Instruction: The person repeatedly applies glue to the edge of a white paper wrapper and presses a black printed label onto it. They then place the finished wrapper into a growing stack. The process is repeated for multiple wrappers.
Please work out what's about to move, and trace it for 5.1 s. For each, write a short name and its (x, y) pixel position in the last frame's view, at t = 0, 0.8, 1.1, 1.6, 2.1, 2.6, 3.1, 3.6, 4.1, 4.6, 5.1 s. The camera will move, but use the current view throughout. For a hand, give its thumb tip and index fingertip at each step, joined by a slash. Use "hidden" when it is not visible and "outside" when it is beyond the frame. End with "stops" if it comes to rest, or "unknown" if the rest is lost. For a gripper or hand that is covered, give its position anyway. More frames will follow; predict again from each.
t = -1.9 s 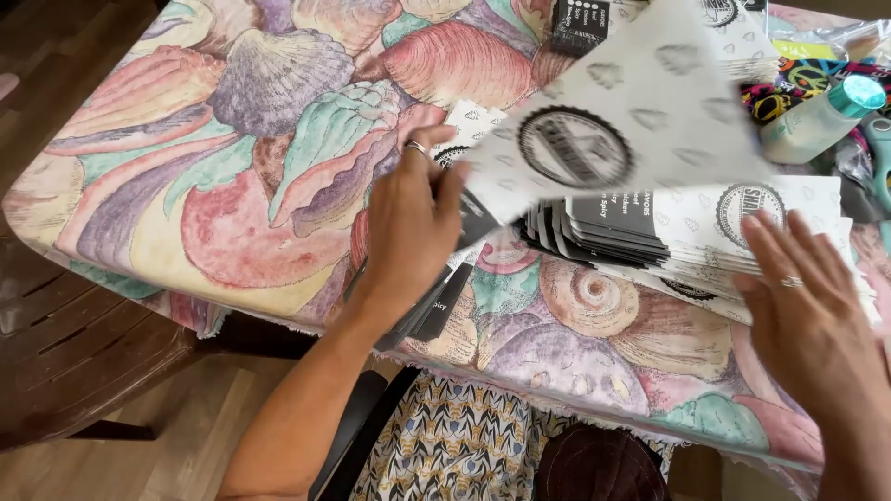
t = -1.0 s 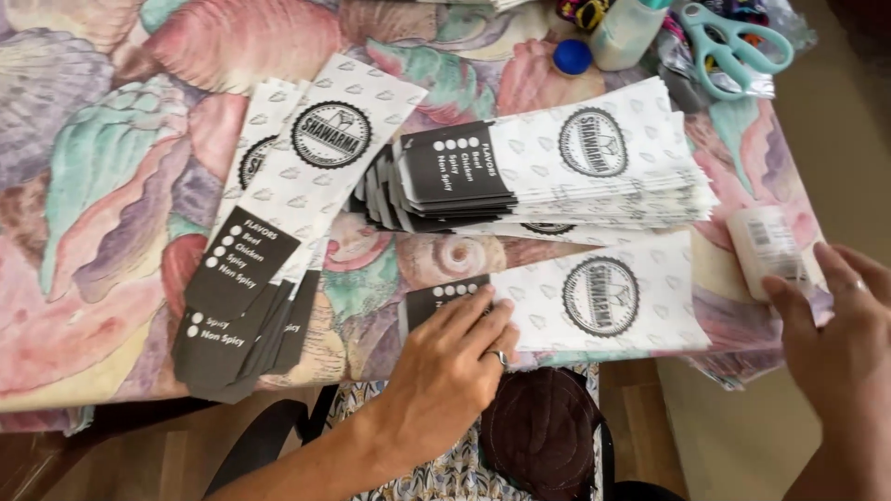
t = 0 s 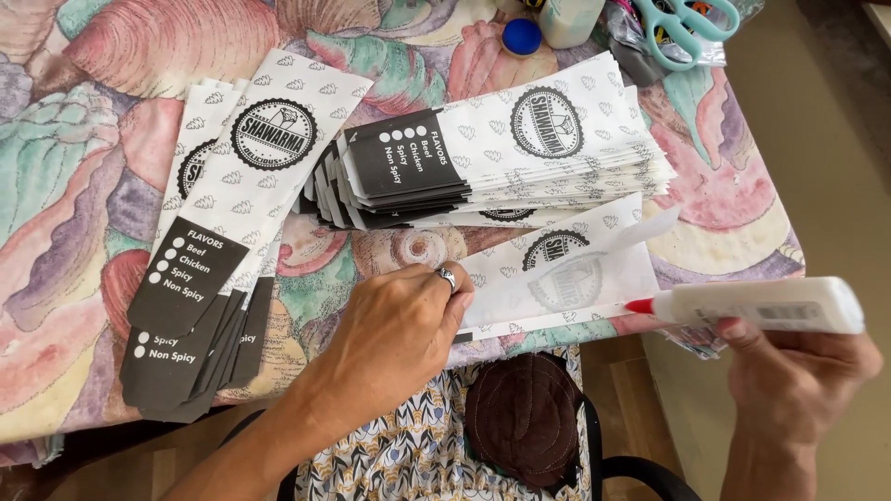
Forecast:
white glue bottle with red tip: (752, 305) (577, 315) (480, 324) (746, 235) (727, 237) stops
left hand: (461, 306)/(461, 295) (472, 268)/(462, 276) (467, 267)/(466, 267) (477, 337)/(472, 327) (460, 350)/(473, 331) (480, 341)/(475, 334) (463, 359)/(460, 363) (426, 370)/(441, 344) (478, 337)/(468, 309) (498, 327)/(479, 270) (501, 392)/(401, 264)
right hand: (728, 327)/(762, 302) (564, 347)/(619, 311) (453, 355)/(473, 308) (750, 225)/(752, 211) (606, 321)/(596, 312) (607, 323)/(599, 314) (601, 319)/(598, 316) (605, 360)/(625, 294) (598, 305)/(611, 300) (546, 289)/(548, 225) (587, 308)/(639, 206)

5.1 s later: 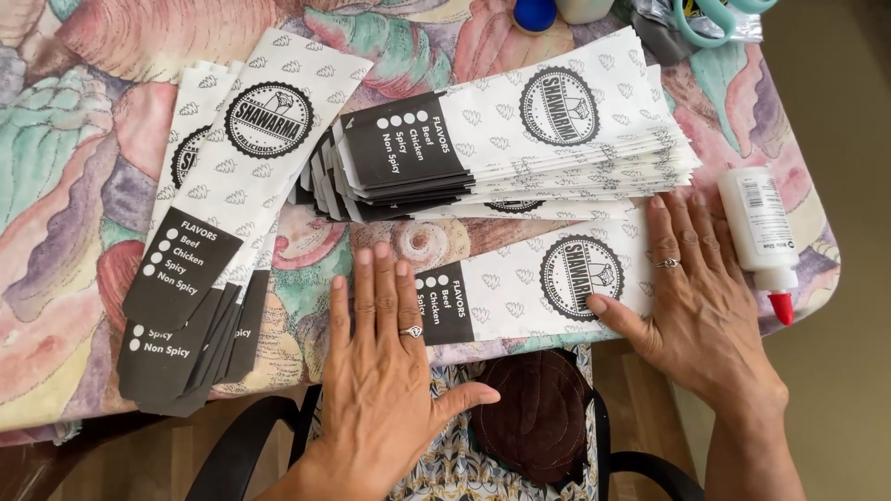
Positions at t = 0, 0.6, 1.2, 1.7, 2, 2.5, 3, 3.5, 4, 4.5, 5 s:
shawarma paper wrapper: (532, 285) (516, 328) (240, 187) stops
shawarma paper wrapper: (501, 122) (501, 122) (521, 203) (535, 296) (531, 295) (537, 294) (540, 294) (541, 297) (535, 301) (550, 296) (544, 296)
left hand: (505, 394)/(399, 260) (497, 376)/(477, 340) (186, 205)/(149, 241) (182, 286)/(133, 229) (273, 262)/(249, 258) (452, 363)/(467, 345) (468, 357)/(460, 360) (472, 357)/(485, 349) (510, 347)/(474, 353) (497, 333)/(496, 261) (469, 332)/(432, 269)
right hand: (598, 308)/(658, 199) (682, 177)/(680, 171) (578, 225)/(577, 214) (615, 320)/(581, 309) (598, 335)/(584, 315) (654, 331)/(627, 330) (637, 333)/(636, 332) (635, 334)/(633, 330) (538, 335)/(536, 276) (577, 335)/(627, 213) (583, 338)/(631, 213)

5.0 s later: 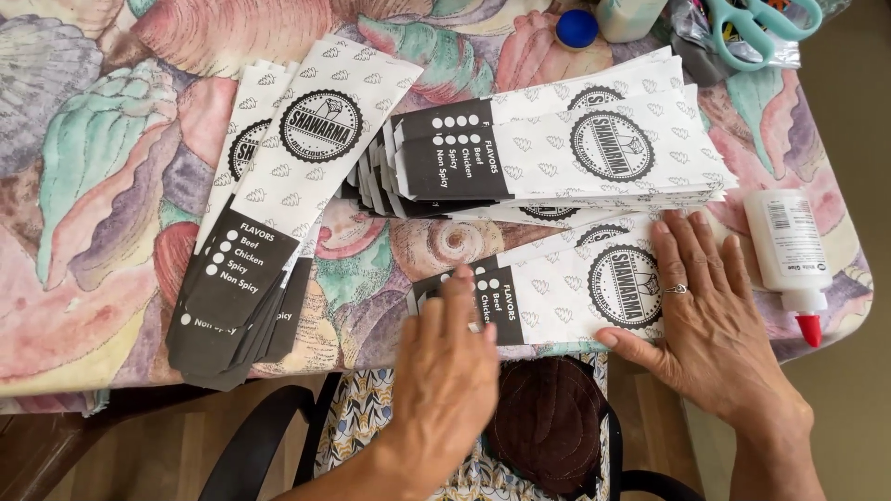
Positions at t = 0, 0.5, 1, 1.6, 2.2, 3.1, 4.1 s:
white glue bottle with red tip: (788, 252) (788, 252) (783, 241) outside (828, 301) (561, 323) (849, 342)
shawarma paper wrapper: (571, 294) (567, 293) (569, 293) (562, 279) (572, 276) (573, 260) (560, 284)
left hand: (491, 327)/(461, 264) (457, 337)/(421, 270) (482, 340)/(505, 311) (503, 341)/(502, 310) (492, 286)/(492, 278) (493, 263)/(490, 261) (476, 361)/(487, 348)
right hand: (604, 340)/(659, 222) (605, 355)/(675, 217) (774, 239)/(866, 199) outside (819, 326)/(888, 306) (552, 349)/(577, 323) (874, 339)/(863, 301)

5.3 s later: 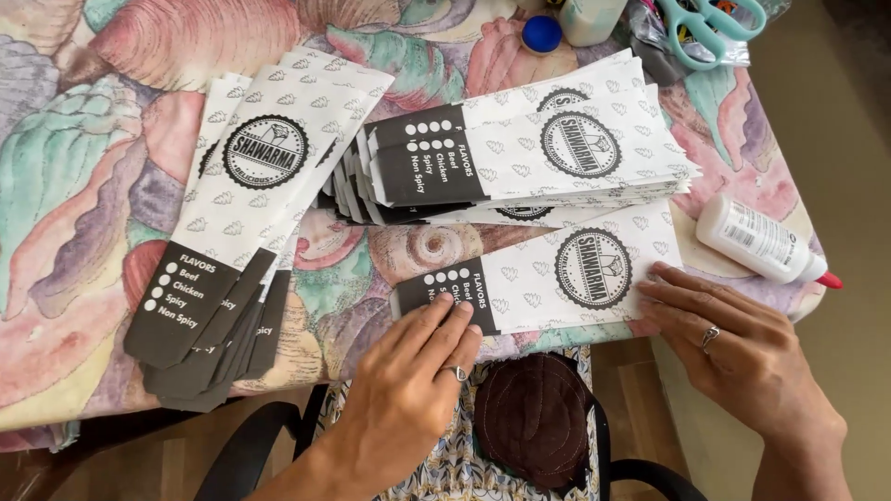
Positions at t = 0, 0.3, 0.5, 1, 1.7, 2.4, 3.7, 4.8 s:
white glue bottle with red tip: (760, 242) (760, 242) (760, 242) (760, 242) (760, 242) (760, 242) (760, 242) outside
left hand: (462, 365)/(471, 348) (459, 360)/(463, 347) (469, 349)/(461, 347) (461, 345)/(472, 325) (462, 342)/(443, 357) (469, 356)/(475, 348) (425, 331)/(386, 276) (495, 331)/(479, 323)
right hand: (653, 321)/(638, 308) (653, 323)/(657, 332) (654, 321)/(652, 326) (645, 322)/(644, 305) (654, 331)/(640, 319) (553, 314)/(582, 318) (583, 327)/(628, 217) outside

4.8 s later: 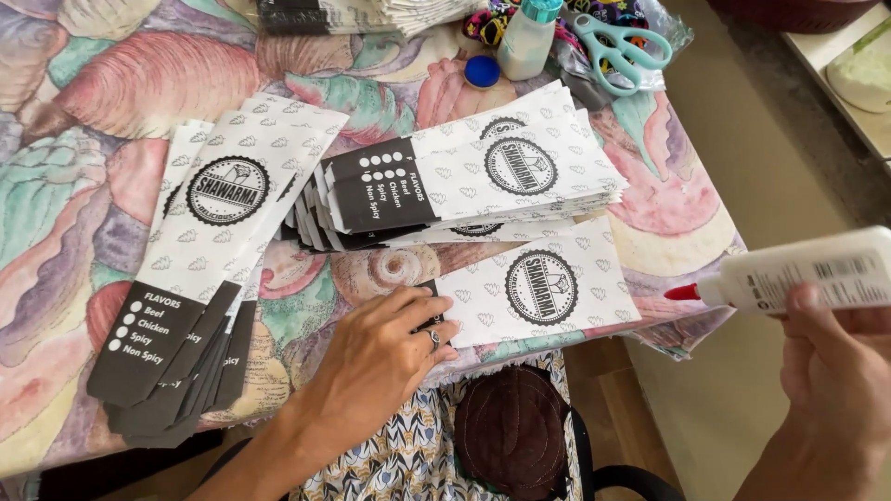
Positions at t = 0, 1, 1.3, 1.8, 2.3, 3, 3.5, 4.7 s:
white glue bottle with red tip: (800, 276) (729, 304) (631, 315) (446, 345) (510, 390) (700, 236) (691, 226) (691, 226)
shawarma paper wrapper: (494, 295) (502, 294) (498, 293) (498, 286) (493, 301) (462, 324) (189, 242) (170, 254)
shawarma paper wrapper: (471, 177) (471, 177) (471, 177) (471, 177) (471, 177) (471, 177) (472, 196) (474, 292)
left hand: (452, 351)/(436, 344) (437, 300)/(433, 296) (435, 293)/(428, 297) (433, 281)/(428, 286) (425, 373)/(441, 348) (368, 364)/(392, 370) (112, 307)/(71, 285) (405, 362)/(414, 347)
right hand: (802, 283)/(817, 284) (722, 320)/(762, 297) (625, 336)/(658, 307) (440, 367)/(462, 323) (516, 404)/(513, 329) (689, 239)/(715, 206) (528, 212)/(509, 204) (588, 326)/(581, 317)

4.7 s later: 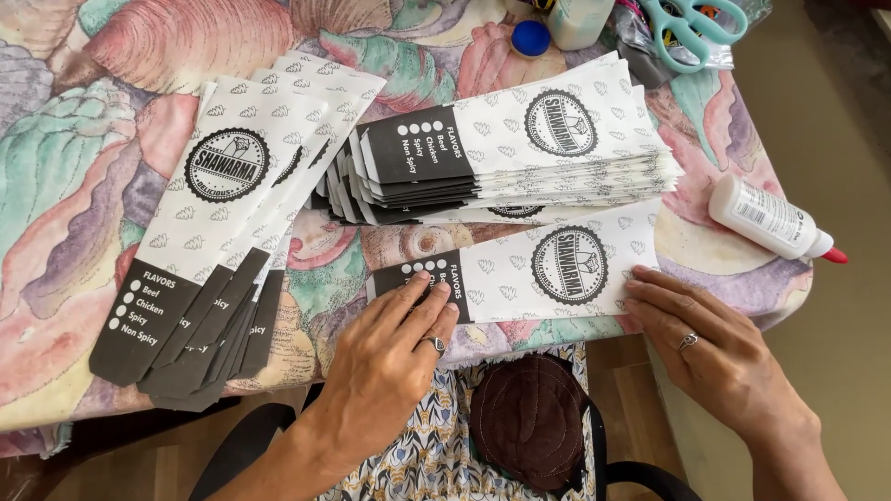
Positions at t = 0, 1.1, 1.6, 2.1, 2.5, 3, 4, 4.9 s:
white glue bottle with red tip: (770, 220) (796, 226) (766, 317) (782, 318) (587, 325) (546, 320) (781, 221) (781, 221)
shawarma paper wrapper: (518, 276) (522, 284) (525, 277) (527, 283) (527, 283) (524, 281) (535, 294) (527, 292)
left hand: (434, 342)/(445, 328) (452, 335)/(459, 318) (457, 298)/(440, 311) (457, 295)/(432, 313) (466, 286)/(426, 307) (458, 292)/(422, 311) (463, 357)/(473, 339) (456, 372)/(464, 332)
right hand: (635, 321)/(629, 310) (779, 245)/(815, 223) (742, 336)/(802, 328) (765, 334)/(833, 306) (578, 355)/(659, 323) (544, 346)/(568, 301) (628, 337)/(620, 327) (591, 361)/(617, 310)

